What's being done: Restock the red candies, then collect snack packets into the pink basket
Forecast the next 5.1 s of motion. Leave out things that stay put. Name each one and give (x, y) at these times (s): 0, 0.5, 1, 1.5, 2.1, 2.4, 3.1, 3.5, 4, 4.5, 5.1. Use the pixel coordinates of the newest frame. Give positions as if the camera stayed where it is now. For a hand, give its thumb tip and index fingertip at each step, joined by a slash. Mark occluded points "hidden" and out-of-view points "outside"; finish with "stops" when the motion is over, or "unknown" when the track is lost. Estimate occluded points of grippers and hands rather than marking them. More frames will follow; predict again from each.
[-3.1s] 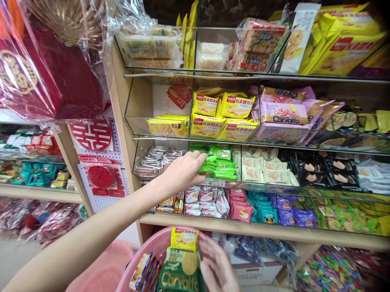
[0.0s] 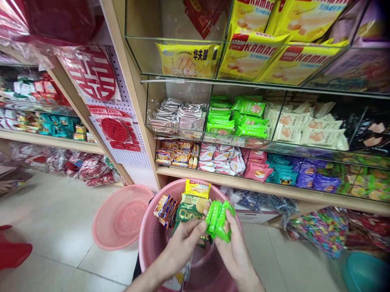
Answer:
bunch of green snack packets: (220, 220) (236, 223) (235, 231) (240, 247) (238, 249) (236, 256) (230, 257) (228, 256) (224, 246) (221, 243) (216, 246)
left hand: (208, 223)/(217, 231) (218, 231)/(211, 206) (243, 271)/(226, 220) (243, 285)/(233, 233) outside/(227, 221) outside/(232, 224) outside/(230, 222) outside/(227, 219) (224, 274)/(215, 208) (211, 249)/(206, 209) (188, 207)/(211, 218)
right hand: (225, 209)/(216, 204) (244, 210)/(234, 205) unknown

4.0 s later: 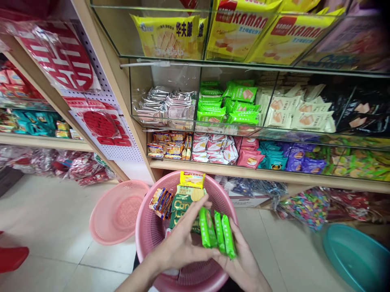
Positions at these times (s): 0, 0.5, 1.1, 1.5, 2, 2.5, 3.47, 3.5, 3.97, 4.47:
bunch of green snack packets: (218, 232) (214, 230) (210, 233) (208, 232) (211, 237) (209, 237) (225, 235) (227, 232) (229, 208) (216, 208)
left hand: (217, 259)/(207, 198) (204, 237)/(198, 199) (181, 198)/(204, 207) (176, 196)/(202, 213) (193, 205)/(215, 233) (198, 206)/(216, 235) (203, 217)/(206, 238) (199, 215)/(203, 233) (217, 232)/(223, 217) (206, 221)/(215, 210)
right hand: (224, 220)/(214, 219) (227, 219)/(214, 219) (225, 220)/(212, 222) (224, 220)/(213, 221) (225, 220)/(213, 212) (218, 224)/(209, 217) (230, 225)/(222, 226) (232, 222)/(225, 222) (226, 200)/(228, 196) (213, 204)/(219, 192)

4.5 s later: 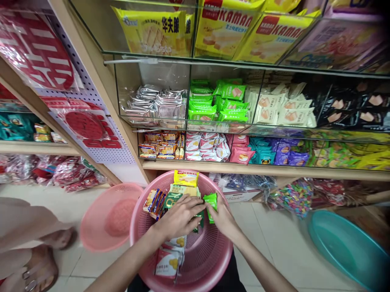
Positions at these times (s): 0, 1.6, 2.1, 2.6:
right hand: (208, 202)/(213, 189) (200, 202)/(202, 198) (207, 208)/(206, 196) (211, 243)/(202, 240)

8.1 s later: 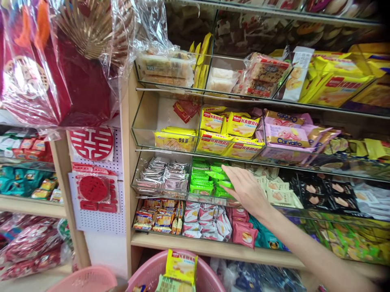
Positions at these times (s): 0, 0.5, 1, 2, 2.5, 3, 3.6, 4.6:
bunch of green snack packets: (224, 178) (203, 279) outside outside outside outside outside outside
right hand: (223, 185)/(221, 167) (214, 267)/(203, 259) outside outside outside outside outside outside/(221, 286)

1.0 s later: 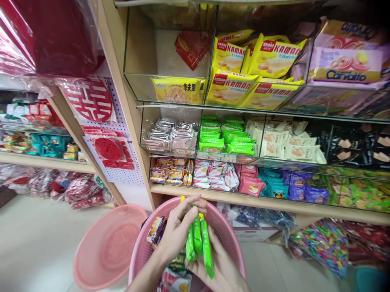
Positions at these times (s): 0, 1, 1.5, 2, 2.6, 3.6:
bunch of green snack packets: (199, 242) (199, 259) (203, 268) (206, 272) (225, 266) (219, 240)
left hand: (198, 209)/(201, 197) (200, 220)/(205, 216) (205, 231)/(211, 220) (210, 239)/(216, 228) (225, 277)/(213, 232) (178, 236)/(173, 213)
right hand: (205, 227)/(195, 230) (201, 248)/(196, 236) (194, 281)/(199, 240) (211, 251)/(200, 238) (232, 251)/(218, 237) (215, 232)/(223, 219)

